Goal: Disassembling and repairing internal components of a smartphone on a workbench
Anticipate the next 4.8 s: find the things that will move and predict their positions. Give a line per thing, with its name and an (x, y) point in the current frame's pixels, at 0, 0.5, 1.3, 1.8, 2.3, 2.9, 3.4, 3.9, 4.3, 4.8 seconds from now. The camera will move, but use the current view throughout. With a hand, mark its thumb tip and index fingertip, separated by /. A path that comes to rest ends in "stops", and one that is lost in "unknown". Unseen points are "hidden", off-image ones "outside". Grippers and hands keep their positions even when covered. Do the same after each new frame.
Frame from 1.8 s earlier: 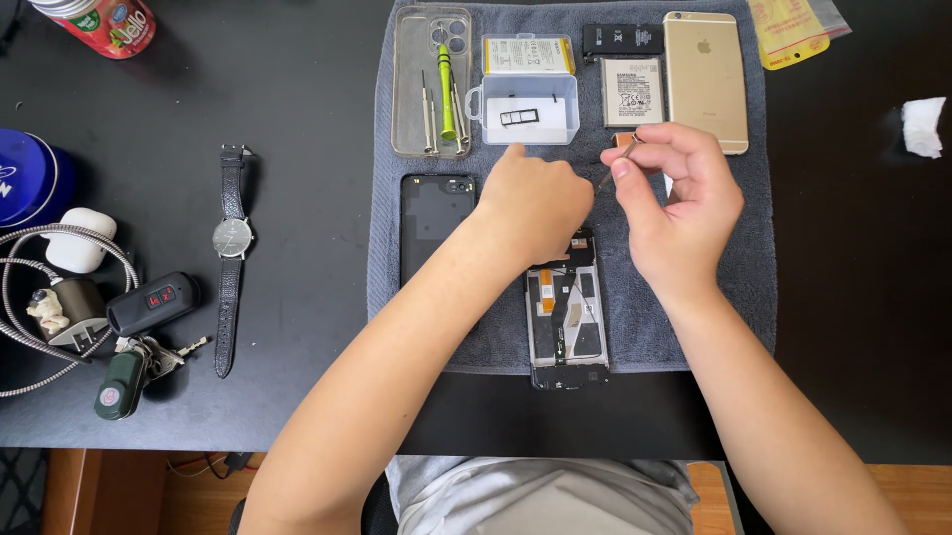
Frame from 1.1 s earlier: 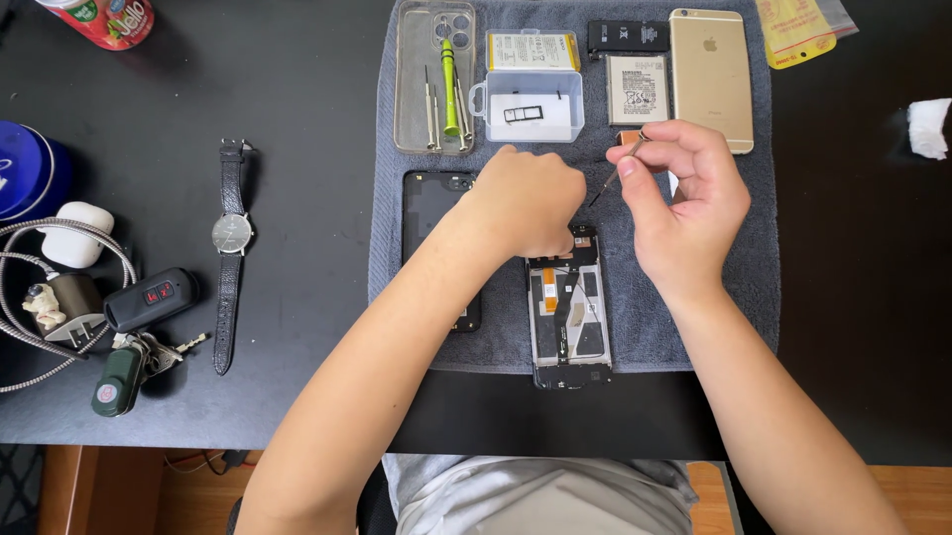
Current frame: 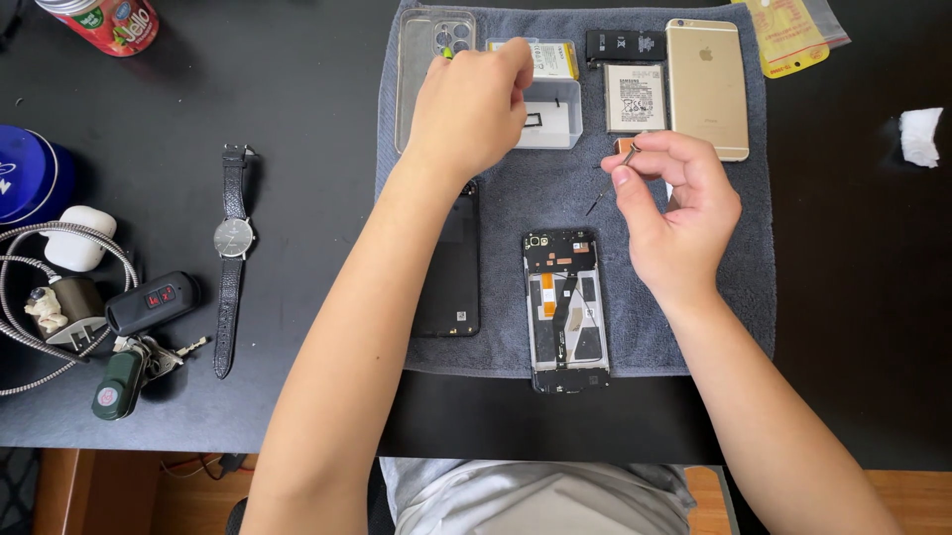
small silver precision screwdriver: (613, 180) (607, 182) (541, 211) stops
left hand: (498, 97)/(516, 89) (511, 164)/(515, 153) (532, 281)/(520, 237) (529, 280)/(517, 241) (529, 279)/(517, 242) (525, 277)/(514, 240) (521, 271)/(504, 245) stops
right hand: (620, 165)/(641, 148) (610, 169)/(626, 146) (546, 201)/(555, 182) (544, 198)/(546, 186) (537, 203)/(536, 192) (545, 196)/(551, 186) stops

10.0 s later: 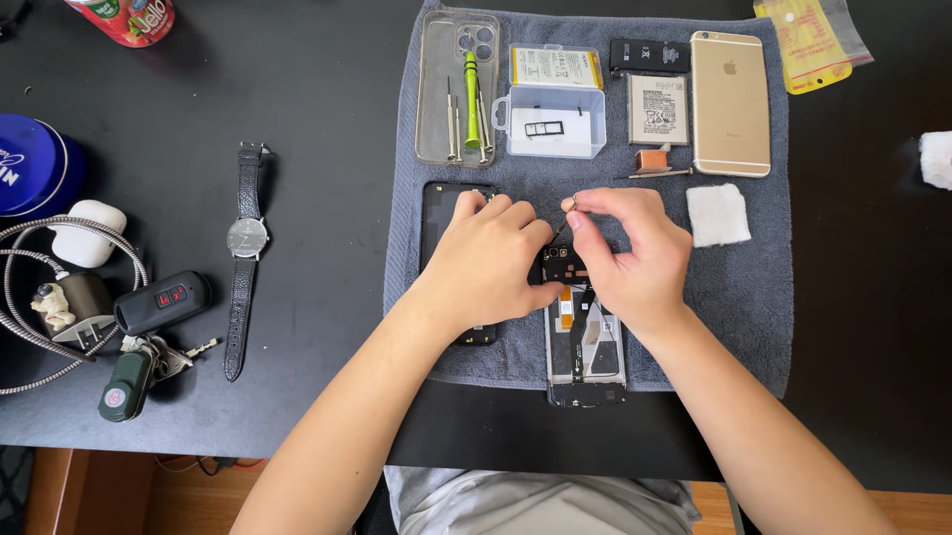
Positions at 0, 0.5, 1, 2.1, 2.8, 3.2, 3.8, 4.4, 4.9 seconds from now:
small silver precision screwdriver: (562, 227) (562, 228) (564, 225) (620, 202) (636, 196) (644, 178) (646, 214) (653, 227) hidden
left hand: (553, 291)/(537, 248) (555, 289)/(538, 248) (554, 288)/(538, 247) (547, 240)/(563, 228) (540, 238)/(547, 230) (564, 293)/(574, 238) (551, 286)/(566, 245) (563, 287)/(575, 240) (570, 281)/(565, 247)
right hand: (573, 210)/(577, 200) (571, 211)/(580, 202) (574, 212)/(582, 195) (631, 187)/(654, 165) (649, 180)/(673, 160) (646, 195)/(648, 174) (637, 216)/(628, 198) (622, 242)/(610, 205) (607, 264)/(597, 247)

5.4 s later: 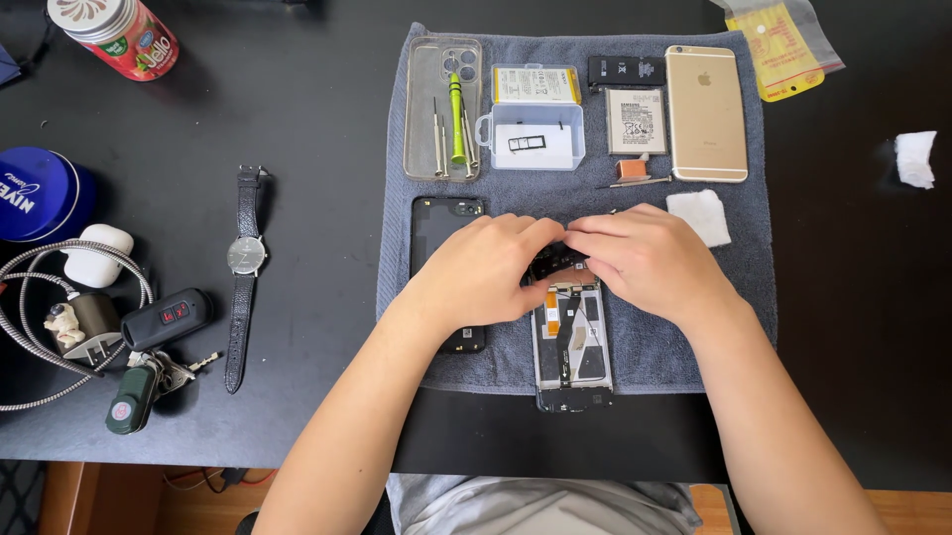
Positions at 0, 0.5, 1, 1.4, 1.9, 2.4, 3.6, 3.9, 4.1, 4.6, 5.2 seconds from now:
black plastic motherboard cover: (561, 260) (567, 271) (565, 263) (558, 247) (560, 246) (560, 250) (595, 254) (593, 247) (570, 211) (582, 225) (575, 254)
opened smartphone with exposed internals: (571, 328) (571, 328) (571, 328) (571, 328) (571, 328) (571, 328) (571, 328) (571, 328) (571, 328) (569, 303) (571, 305)
left hand: (547, 288)/(556, 247) (548, 298)/(549, 254) (538, 283)/(548, 253) (532, 263)/(539, 244) (531, 246)/(539, 241) (540, 248)/(525, 255) (558, 257)/(543, 261) (552, 246)/(544, 249) (527, 216)/(526, 216) (538, 226)/(539, 225) (542, 241)/(538, 243)
right hand: (588, 250)/(571, 245) (575, 278)/(567, 258) (575, 266)/(570, 258) (585, 240)/(570, 243) (590, 238)/(574, 242) (593, 239)/(573, 247) (574, 272)/(558, 230) (582, 287)/(559, 222) (596, 287)/(585, 200) (578, 266)/(574, 217) (588, 286)/(572, 211)

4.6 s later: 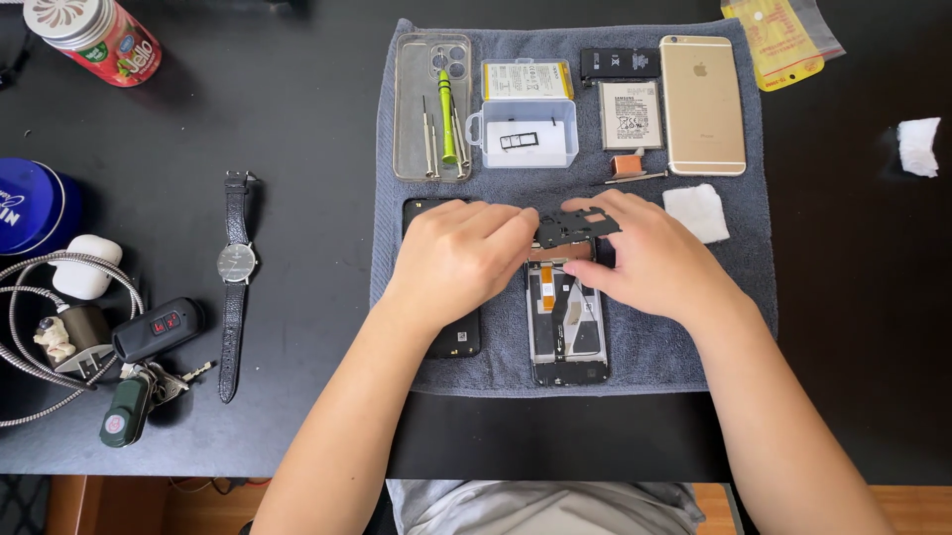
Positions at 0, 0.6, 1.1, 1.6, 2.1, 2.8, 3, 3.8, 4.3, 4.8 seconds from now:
black plastic motherboard cover: (576, 226) (570, 255) (580, 264) (587, 265) (586, 260) (581, 266) stops
left hand: (531, 228)/(532, 227) (536, 243)/(532, 245) (537, 244)/(536, 246) (540, 256)/(557, 245) (540, 238)/(558, 239) (541, 240)/(548, 245) (541, 241)/(548, 244) (543, 246)/(551, 256) (537, 228)/(539, 234) (493, 117)/(504, 109)
right hand: (574, 267)/(569, 217) (583, 289)/(565, 212) (584, 296)/(585, 260) (593, 290)/(588, 261) (590, 282)/(598, 258) (584, 286)/(595, 261) stops

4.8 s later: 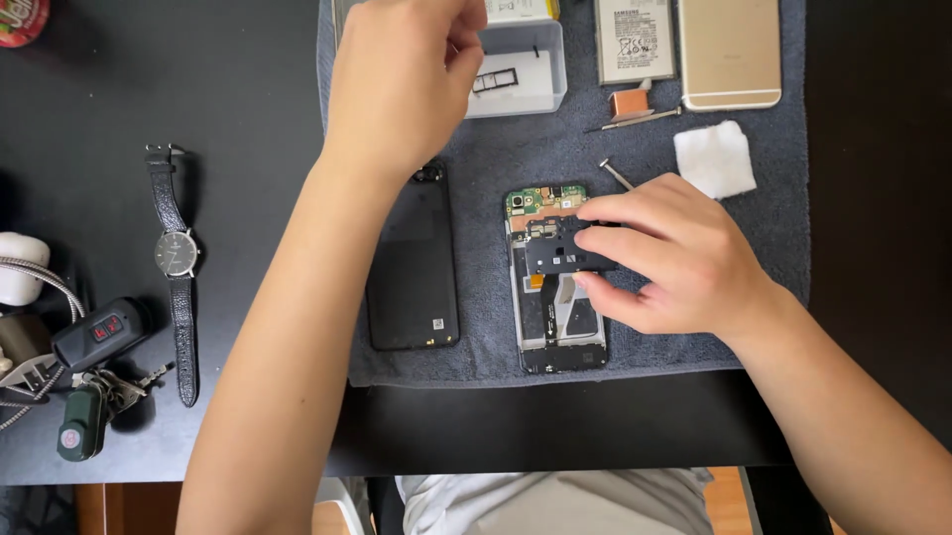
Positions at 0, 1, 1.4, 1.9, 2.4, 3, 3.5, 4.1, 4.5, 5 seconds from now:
black plastic motherboard cover: (570, 247) (568, 221) (563, 217) (559, 214) (559, 215) (457, 152) (496, 211) (521, 194) (532, 188) (543, 80)
left hand: (449, 53)/(461, 41) (546, 216)/(556, 186) (552, 243)/(564, 182) (561, 232)/(562, 187) (549, 231)/(557, 184) (448, 173)/(461, 134) (479, 225)/(495, 205) (493, 203)/(523, 166) (507, 197)/(530, 162) (451, 156)/(444, 147)
right hand: (576, 264)/(584, 239) (573, 255)/(591, 219) (571, 252)/(587, 224) (580, 242)/(573, 229) (581, 235)/(573, 238) (595, 175)/(596, 177) (521, 56)/(520, 58) (561, 209)/(559, 154) (566, 218)/(568, 157) (577, 121)/(579, 64)

